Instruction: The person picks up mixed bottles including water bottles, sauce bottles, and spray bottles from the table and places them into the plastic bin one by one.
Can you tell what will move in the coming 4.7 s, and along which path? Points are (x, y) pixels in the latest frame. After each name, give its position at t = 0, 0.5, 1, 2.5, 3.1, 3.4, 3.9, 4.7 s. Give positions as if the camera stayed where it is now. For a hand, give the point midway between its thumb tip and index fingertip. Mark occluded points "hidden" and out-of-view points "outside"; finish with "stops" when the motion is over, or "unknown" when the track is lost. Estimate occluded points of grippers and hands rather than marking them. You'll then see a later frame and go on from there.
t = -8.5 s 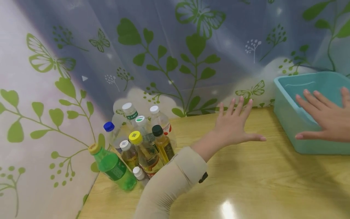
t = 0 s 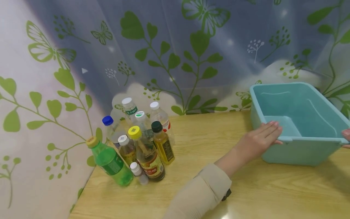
teal plastic bin: (295, 122) (289, 122) (281, 122) (258, 125) (252, 127) (249, 129) (242, 130) (234, 137)
left hand: (276, 134) (269, 135) (262, 136) (241, 143) (233, 146) (228, 147) (220, 150) (209, 161)

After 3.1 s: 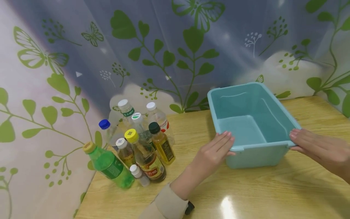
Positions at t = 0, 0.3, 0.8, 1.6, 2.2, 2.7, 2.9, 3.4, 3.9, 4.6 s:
teal plastic bin: (252, 124) (248, 126) (241, 128) (233, 136) (230, 140) (228, 142) (227, 143) stops
left hand: (232, 144) (228, 146) (220, 149) (209, 160) (208, 167) (205, 172) (204, 173) (202, 175) (197, 176) (172, 170)
right hand: (291, 142) (284, 146) (274, 150) (268, 159) (267, 167) (266, 171) (263, 172) (262, 174) stops

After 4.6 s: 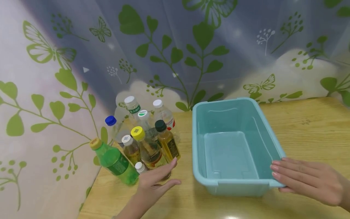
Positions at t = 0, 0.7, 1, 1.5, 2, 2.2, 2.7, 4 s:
small clear bottle with white cap: (143, 171) (143, 171) (143, 171) (143, 171) (143, 171) (143, 171) (144, 172) (145, 186)
left hand: (179, 170) (154, 164) (148, 164) (144, 162) (142, 161) (143, 162) (146, 162) (148, 176)

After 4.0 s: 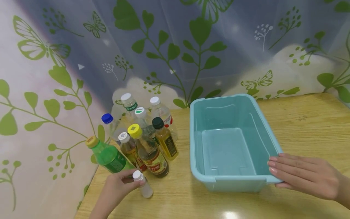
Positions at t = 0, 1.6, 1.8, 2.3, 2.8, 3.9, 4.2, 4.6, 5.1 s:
small clear bottle with white cap: (143, 184) (165, 165) (170, 162) (189, 153) (205, 138) (233, 106) (245, 104) (241, 104) (246, 109)
left hand: (146, 173) (163, 154) (167, 151) (189, 145) (204, 130) (236, 103) (241, 97) (242, 92) (242, 94)

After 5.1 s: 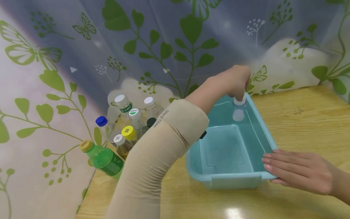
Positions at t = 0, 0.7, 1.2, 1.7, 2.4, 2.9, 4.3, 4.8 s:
small clear bottle with white cap: (239, 106) (235, 114) (236, 115) (235, 118) (233, 120) stops
left hand: (235, 91) (232, 103) (233, 104) (234, 107) (231, 108) (234, 103) (229, 94) (219, 97)

